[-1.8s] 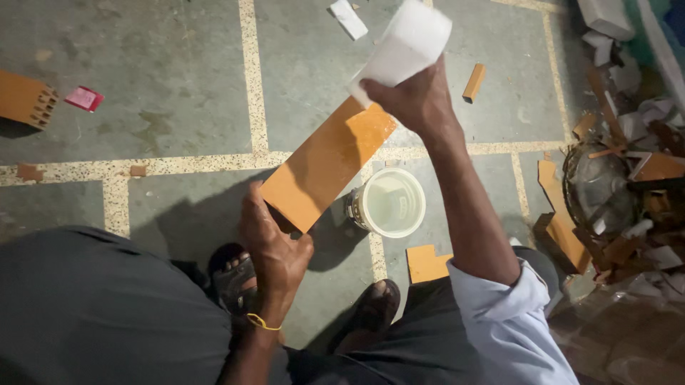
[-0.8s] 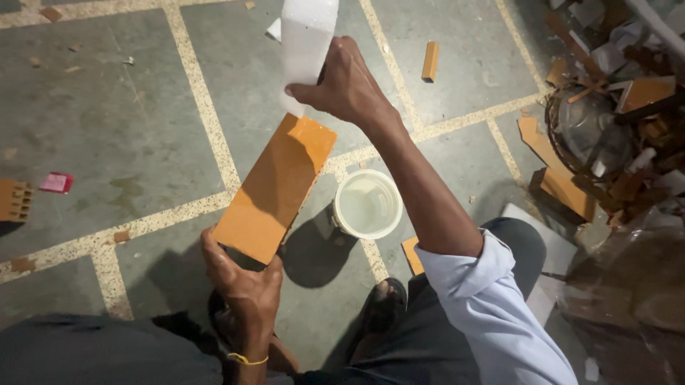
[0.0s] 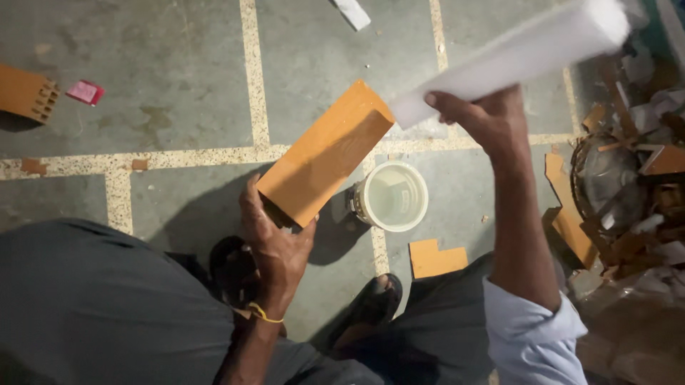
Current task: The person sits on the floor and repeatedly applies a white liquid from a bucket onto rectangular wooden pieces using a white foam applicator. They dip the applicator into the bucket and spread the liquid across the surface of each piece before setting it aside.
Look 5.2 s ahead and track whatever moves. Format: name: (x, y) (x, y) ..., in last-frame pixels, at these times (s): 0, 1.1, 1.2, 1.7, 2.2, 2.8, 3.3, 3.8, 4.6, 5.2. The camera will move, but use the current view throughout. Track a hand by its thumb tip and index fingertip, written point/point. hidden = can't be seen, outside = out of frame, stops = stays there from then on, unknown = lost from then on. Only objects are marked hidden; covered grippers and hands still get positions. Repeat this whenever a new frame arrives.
white foam applicator strip: (514, 59) (462, 72) (468, 74) (321, 213) (451, 86) (389, 143) (430, 24) (289, 173) (390, 194) (481, 182)
orange rectangular honeycomb board: (325, 154) (327, 157) (327, 158) (333, 143) (321, 157) (321, 150) (331, 154) (336, 134) (326, 144) (330, 145)
left hand: (316, 213)/(260, 176) (314, 215)/(268, 181) (316, 220)/(268, 179) (287, 195)/(262, 171) (310, 202)/(277, 177) (314, 210)/(263, 178) (317, 212)/(262, 179) (312, 208)/(268, 180) (311, 213)/(258, 174) (324, 211)/(270, 171)
right hand: (433, 100)/(441, 86) (402, 105)/(415, 88) (404, 113)/(416, 103) (304, 218)/(306, 189) (388, 118)/(401, 114) (337, 150)/(344, 140) (376, 72)/(390, 75) (277, 181)/(276, 149) (385, 201)/(382, 185) (450, 194)/(459, 184)

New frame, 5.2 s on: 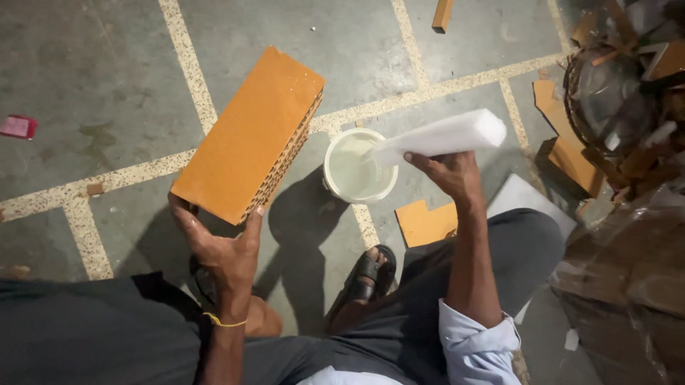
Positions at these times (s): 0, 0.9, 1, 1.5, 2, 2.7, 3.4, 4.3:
white foam applicator strip: (439, 137) (464, 138) (451, 143) (423, 124) (251, 87) (284, 171) (221, 235) (239, 86)
orange rectangular honeycomb board: (248, 135) (250, 136) (251, 137) (247, 143) (231, 167) (236, 151) (243, 131) (252, 164)
left hand: (261, 208)/(183, 179) (261, 209)/(189, 183) (262, 207)/(182, 185) (259, 207)/(177, 194) (252, 212)/(184, 200) (256, 213)/(184, 201) (261, 215)/(178, 199) (259, 204)/(190, 190)
right hand: (406, 157)/(417, 143) (440, 145)/(439, 145) (436, 146)/(429, 149) (435, 122)/(417, 113) (234, 170)/(233, 152) (238, 185)/(209, 186) (182, 231)/(148, 192) (209, 166)/(209, 148)

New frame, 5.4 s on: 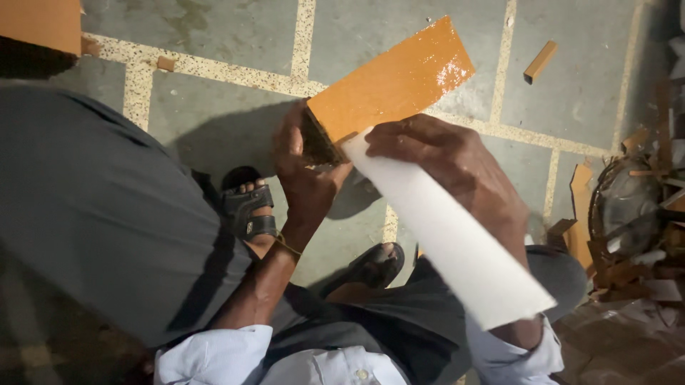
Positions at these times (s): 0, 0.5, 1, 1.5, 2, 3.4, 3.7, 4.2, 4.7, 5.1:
white foam applicator strip: (444, 230) (420, 228) (426, 153) (551, 155) (537, 197) outside (566, 49) (583, 55) (506, 26) (538, 95)
orange rectangular honeycomb board: (390, 88) (389, 84) (394, 82) (397, 92) (412, 102) (390, 106) (393, 103) (390, 102) (388, 98) (390, 89)
left hand: (353, 150)/(305, 104) (352, 152)/(302, 106) (355, 153)/(305, 102) (365, 152)/(318, 104) (371, 159)/(326, 108) (351, 164)/(310, 116) (356, 165)/(314, 118) (355, 165)/(313, 117) (354, 163)/(312, 112) (355, 151)/(320, 108)
right hand: (388, 168)/(379, 151) (371, 166)/(355, 143) (372, 126)/(361, 96) (488, 105)/(487, 81) (499, 158)/(474, 125) (462, 33)/(476, 33) (496, 35)/(518, 27) (509, 41)/(540, 25) (493, 51)/(508, 41) (454, 115)/(465, 103)

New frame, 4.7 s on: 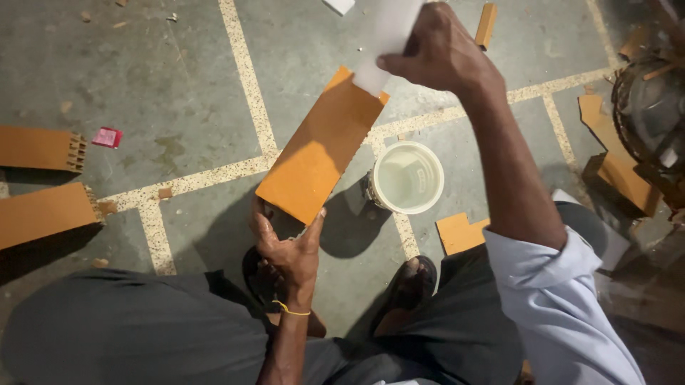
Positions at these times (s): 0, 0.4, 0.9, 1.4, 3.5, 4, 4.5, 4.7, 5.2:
white foam applicator strip: (387, 37) (435, 83) (335, 261) (282, 15) hidden hidden (569, 73) (492, 120) (398, 180)
orange rectangular honeycomb board: (321, 145) (321, 137) (317, 137) (329, 158) outside outside hidden hidden hidden
left hand: (322, 211)/(265, 190) (319, 200)/(273, 181) (298, 211)/(265, 188) (332, 204)/(274, 189) (23, 322)/outside outside (192, 281)/(66, 299) (322, 227)/(252, 187) (312, 209)/(253, 184)
right hand: (388, 61)/(398, 46) (376, 134)/(382, 119) (296, 251)/(288, 215) (317, 87)/(327, 68) unknown

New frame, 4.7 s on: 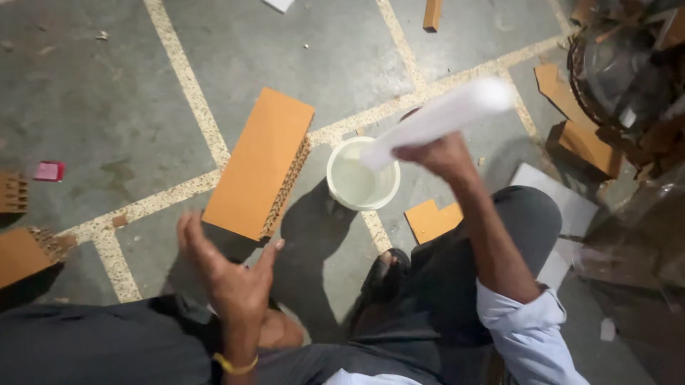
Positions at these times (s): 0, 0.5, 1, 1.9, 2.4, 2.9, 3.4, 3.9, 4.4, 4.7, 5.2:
white foam applicator strip: (437, 121) (362, 185) (408, 143) (447, 127) (469, 144) (412, 143) (329, 67) (326, 123) (316, 185) (319, 94) (315, 67)
orange rectangular honeycomb board: (259, 164) (259, 164) (259, 164) (259, 164) (259, 164) (234, 179) (226, 183) (231, 181) (235, 185) (232, 183) (237, 187)
left hand: (277, 245)/(193, 215) (268, 228)/(201, 210) (275, 226)/(203, 209) (269, 231)/(201, 211) (271, 227)/(195, 211) (268, 228)/(196, 215) (263, 229)/(202, 216) (264, 232)/(205, 215) (269, 232)/(210, 216) (274, 234)/(214, 213) (274, 238)/(212, 215)
right hand: (395, 155)/(401, 131) (361, 173)/(347, 166) (391, 171)/(393, 153) (421, 148)/(423, 140) (454, 154)/(452, 155) (419, 145)/(408, 139) (303, 120)/(309, 109) (292, 139)/(288, 124) (283, 186)/(272, 165) (294, 102)/(298, 95) (289, 102)/(286, 81)

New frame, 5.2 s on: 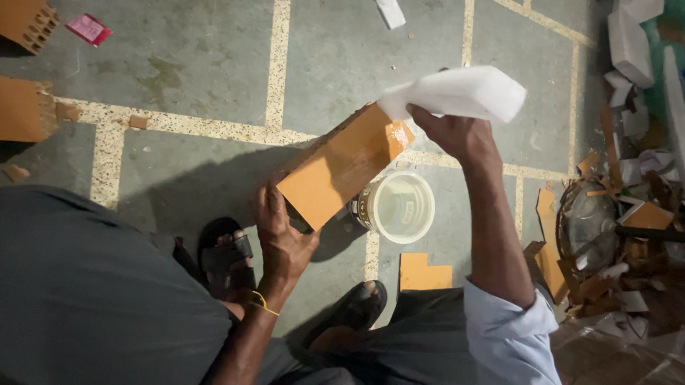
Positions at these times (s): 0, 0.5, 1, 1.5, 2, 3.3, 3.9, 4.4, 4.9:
white foam applicator strip: (454, 95) (494, 135) (446, 116) (483, 66) (341, 151) (478, 149) (394, 206) (478, 205) (501, 216)
left hand: (320, 221)/(281, 171) (321, 217)/(282, 171) (321, 218)/(282, 174) (321, 224)/(282, 172) (314, 208)/(296, 182) (329, 213)/(292, 172) (327, 215)/(286, 171) (330, 214)/(286, 170) (327, 211)/(278, 167)
right hand: (408, 109)/(418, 90) (451, 152)/(461, 136) (407, 131)/(420, 114) (414, 99)/(428, 91) (315, 175)/(316, 152) (447, 140)/(457, 131) (399, 208)/(396, 191) (449, 214)/(462, 202) (467, 221)/(478, 213)

